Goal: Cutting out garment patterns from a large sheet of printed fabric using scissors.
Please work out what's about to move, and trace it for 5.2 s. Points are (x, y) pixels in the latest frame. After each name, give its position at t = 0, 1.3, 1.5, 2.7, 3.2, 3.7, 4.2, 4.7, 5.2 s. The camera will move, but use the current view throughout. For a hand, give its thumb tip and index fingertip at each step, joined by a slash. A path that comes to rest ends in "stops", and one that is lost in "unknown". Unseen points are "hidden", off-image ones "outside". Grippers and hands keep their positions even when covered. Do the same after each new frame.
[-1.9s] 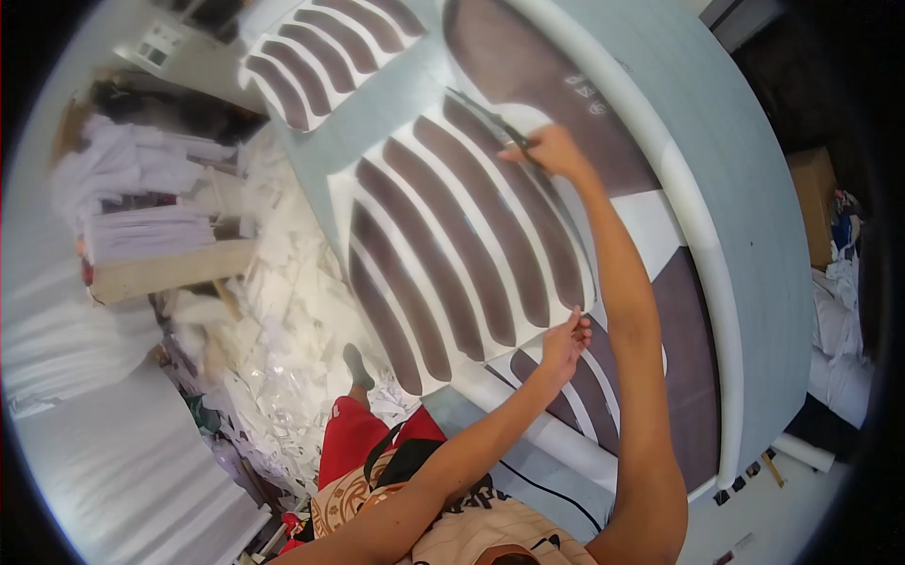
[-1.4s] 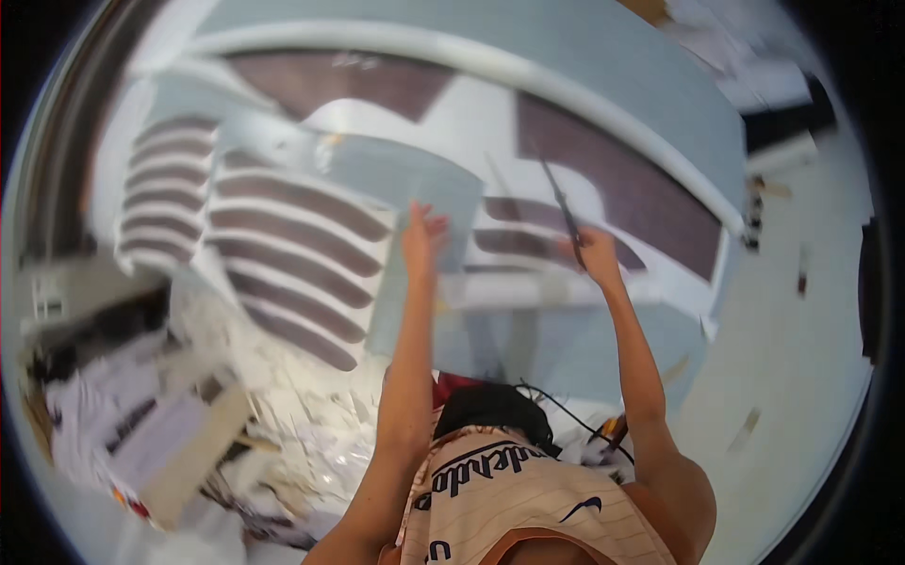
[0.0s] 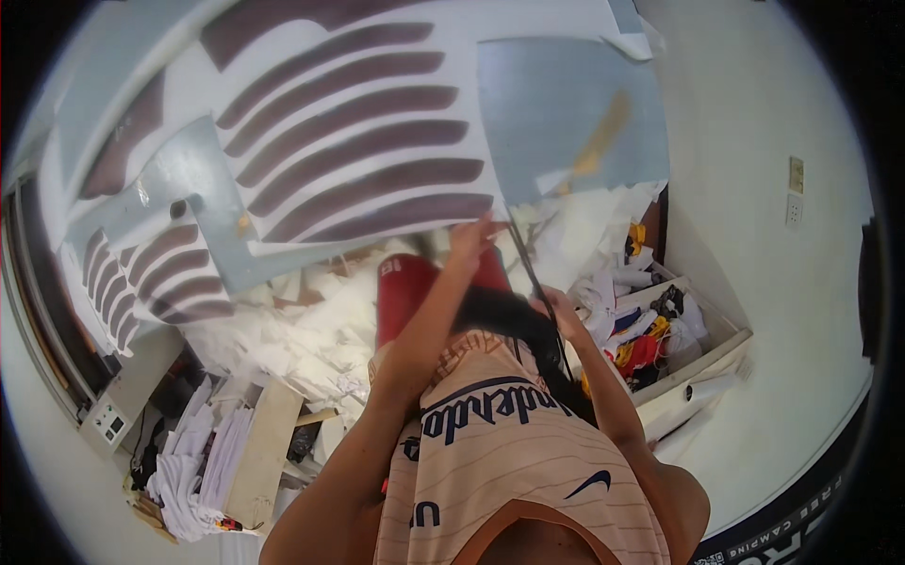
black scissors: (534, 282) (506, 212) (499, 179) (494, 81) (498, 25) (471, 6) outside (303, 23) (241, 63)
white sheet with curved brown stripes: (361, 138) (364, 144) (361, 141) (365, 130) (345, 121) (354, 122) (343, 125) (342, 124) (307, 129)
left hand: (490, 213)/(489, 218) (489, 218)/(491, 220) (488, 216)/(489, 219) (509, 228)/(508, 237) (442, 33)/(458, 32) (434, 33)/(442, 34) (432, 34)/(447, 33) (433, 31)/(449, 30) (413, 54)/(414, 61)
right hand: (525, 300)/(539, 306) (500, 226)/(506, 238) (490, 194)/(500, 212) (486, 89)/(507, 112) (503, 38)/(531, 42) (481, 16)/(504, 9) (415, 6)/outside (313, 20)/(337, 10) (242, 73)/(259, 50)

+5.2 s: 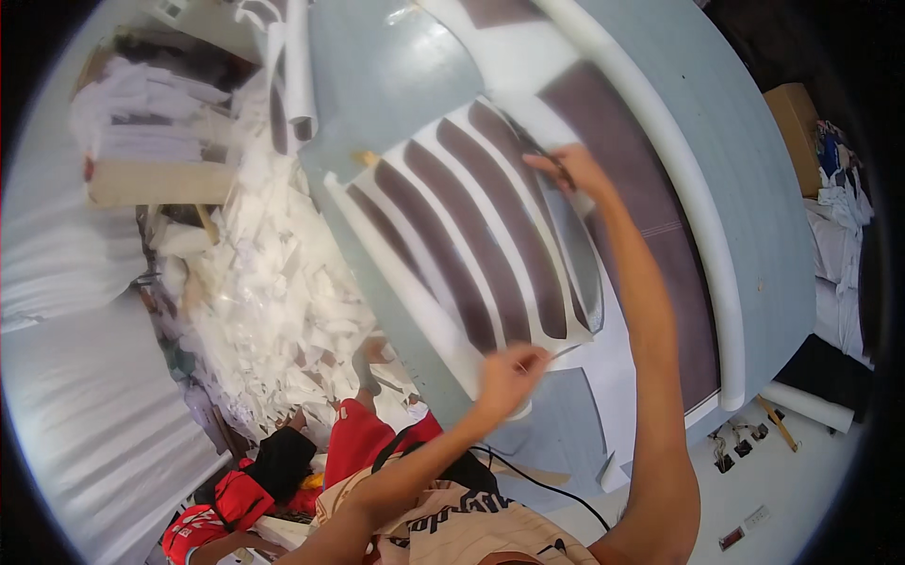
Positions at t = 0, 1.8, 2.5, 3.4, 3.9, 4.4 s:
black scissors: (542, 155) (271, 116) (292, 155) (300, 54) (305, 17) (283, 15)
white sheet with curved brown stripes: (290, 78) (290, 78) (307, 68) outside outside outside
white sheet with curved brown stripes: (467, 247) outside outside stops
left hand: (546, 359)/(541, 356) (239, 10)/(238, 4) (274, 23)/(267, 7) outside outside (247, 6)/(248, 11)
right hand: (530, 160)/(557, 174) (256, 136)/(252, 156) (263, 174)/(264, 185) (284, 74)/(284, 83) (289, 36)/(289, 41) (253, 6)/(265, 5)

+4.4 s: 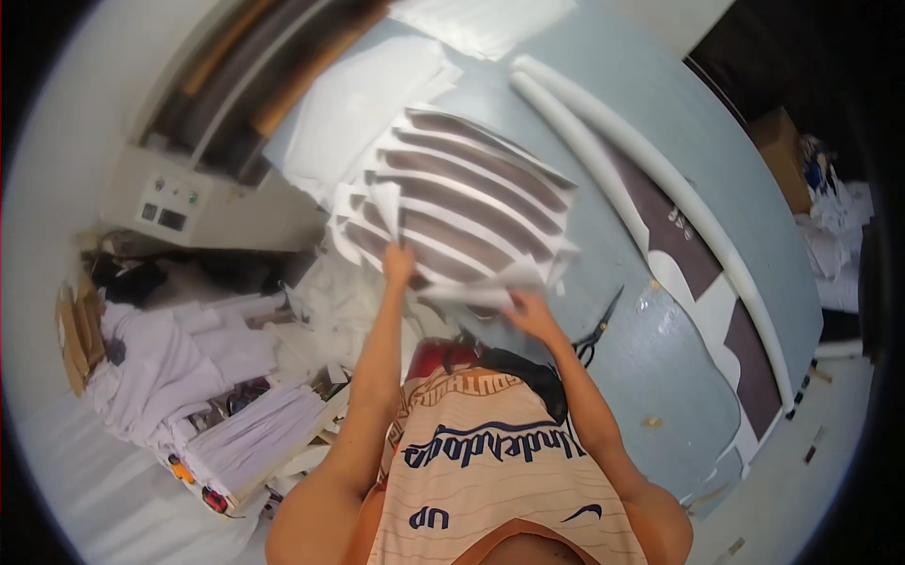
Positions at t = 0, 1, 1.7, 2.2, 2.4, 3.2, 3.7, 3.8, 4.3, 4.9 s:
white sheet with curved brown stripes: (474, 209) (483, 196) (448, 197) (449, 215) (435, 206) (409, 166) (460, 182) (471, 195) (436, 168) (311, 8)
left hand: (411, 244)/(408, 249) (398, 260)/(392, 251) (373, 257)/(371, 256) (389, 256)/(374, 254) (380, 251)/(366, 250) (369, 190)/(365, 195) (384, 207)/(382, 201) (399, 211)/(398, 209) (376, 151)/(373, 152) outside
right hand: (514, 303)/(520, 293) (530, 194)/(529, 172) (528, 177)/(520, 164) (490, 146)/(496, 137) (469, 134)/(477, 133) (359, 151)/(357, 133) (376, 207)/(395, 185) (392, 219)/(404, 201) (424, 140)/(433, 109) (419, 3)/outside

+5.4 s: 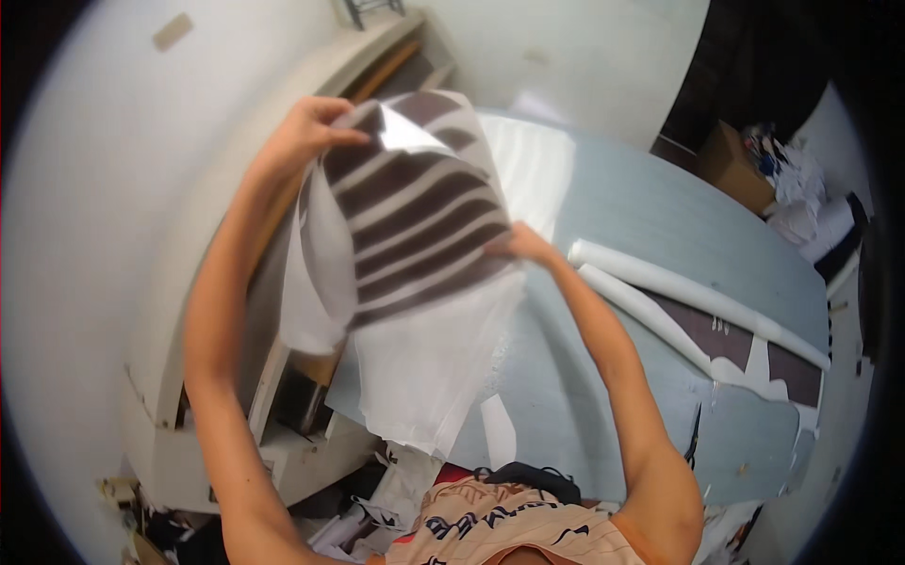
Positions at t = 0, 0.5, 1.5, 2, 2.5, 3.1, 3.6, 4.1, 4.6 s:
white sheet with curved brown stripes: (403, 219) (484, 94) (504, 177) (512, 179) (512, 189) (504, 187) (515, 188) stops
large rolled sheet printed with brown shirt panels: (755, 353) (755, 353) (755, 353) (755, 353) (755, 353) (755, 353) (755, 353) (755, 353) (736, 336)
small white paper scrap: (498, 431) (498, 431) (498, 431) (498, 431) hidden hidden hidden hidden (541, 350)
left hand: (364, 138)/(360, 131) (393, 74)/(401, 64) (454, 160)/(437, 158) (460, 142)/(452, 125) (508, 178)/(500, 160) (505, 180)/(495, 158) (506, 184)/(497, 161) (502, 184)/(500, 166) (640, 311)/(650, 287)
right hand: (488, 252)/(488, 237) (602, 114)/(597, 100) (554, 247)/(542, 221) (556, 254)/(545, 227) (567, 232)/(573, 228) (567, 118)/(576, 110) (509, 198)/(516, 179) (535, 289)/(550, 272) (555, 348)/(556, 342)

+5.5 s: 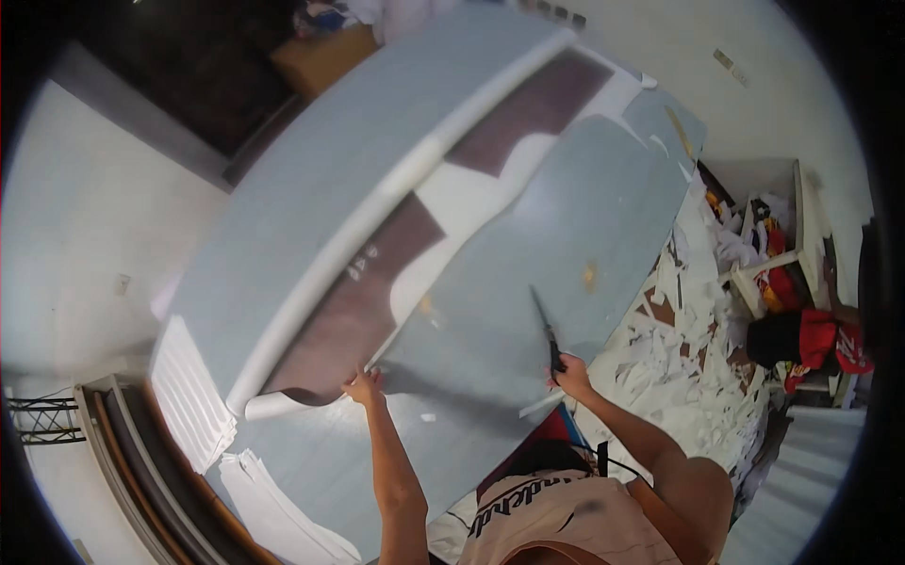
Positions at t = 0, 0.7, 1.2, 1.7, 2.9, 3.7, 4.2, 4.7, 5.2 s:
black scissors: (552, 343) (531, 159) (593, 215) (668, 280) (526, 259) (611, 358) (585, 396) (570, 388) (557, 373)
large rolled sheet printed with brown shirt panels: (445, 198) (443, 180) (493, 238) (573, 319) (469, 294) (473, 259) (479, 288) (487, 272) (487, 265)
left hand: (357, 362)/(353, 373) (370, 351)/(364, 348) (424, 423)/(417, 422) (496, 483)/(484, 483) (413, 517)/(402, 542) (400, 505)/(383, 511) (499, 438)/(491, 425) (534, 384)/(523, 363) (536, 381)/(526, 357)
right hand: (553, 368)/(554, 368) (512, 162)/(522, 168) (577, 220)/(590, 228) (660, 300)/(663, 299) (527, 282)/(544, 277) (612, 389)/(627, 381) (593, 410)/(601, 418) (572, 408)/(584, 412) (559, 391)/(569, 397)

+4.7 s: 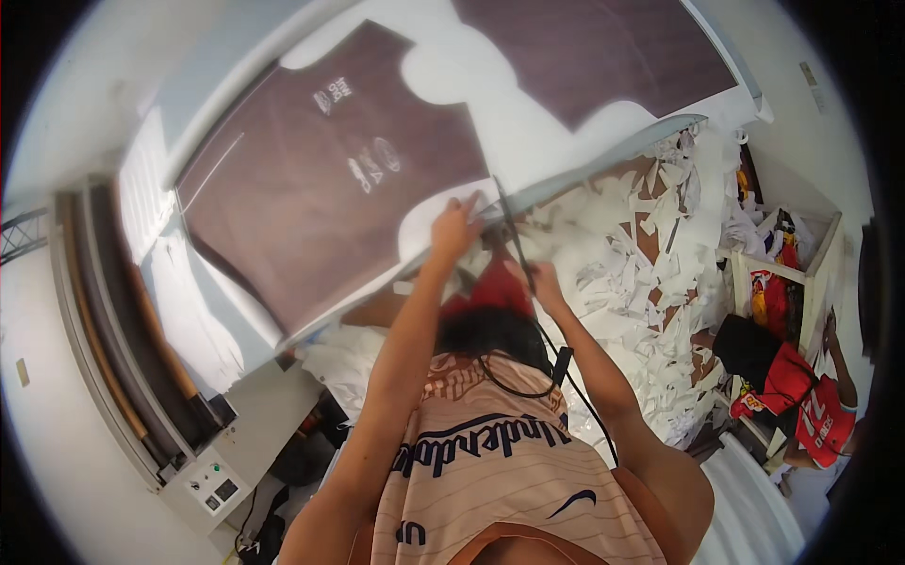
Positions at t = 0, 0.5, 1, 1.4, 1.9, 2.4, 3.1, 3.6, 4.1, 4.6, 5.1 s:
black scissors: (518, 246) (510, 219) (499, 186) (491, 151) (471, 86) (455, 54) (412, 15) outside outside (531, 95) (517, 126)
large rolled sheet printed with brown shirt panels: (460, 68) (462, 65) (460, 71) (461, 59) (449, 47) (446, 37) (431, 19) (424, 4) (418, 15) (432, 27) (421, 25)
left hand: (480, 221)/(477, 194) (484, 220)/(482, 188) (484, 226)/(477, 184) (484, 220)/(475, 180) (478, 211)/(469, 171) (480, 188)/(465, 151) (471, 150)/(463, 144) (440, 63)/(435, 69) (437, 58)/(428, 80) (452, 168)/(463, 178) (478, 148)/(476, 159)
right hand: (509, 267)/(523, 282) (502, 238)/(513, 255) (492, 198)/(505, 218) (485, 159)/(500, 179) (466, 100)/(489, 113) (456, 64)/(471, 73) (406, 20)/(429, 26) (388, 5)/(409, 10) outside (551, 95)/(567, 98) (541, 133)/(555, 125)

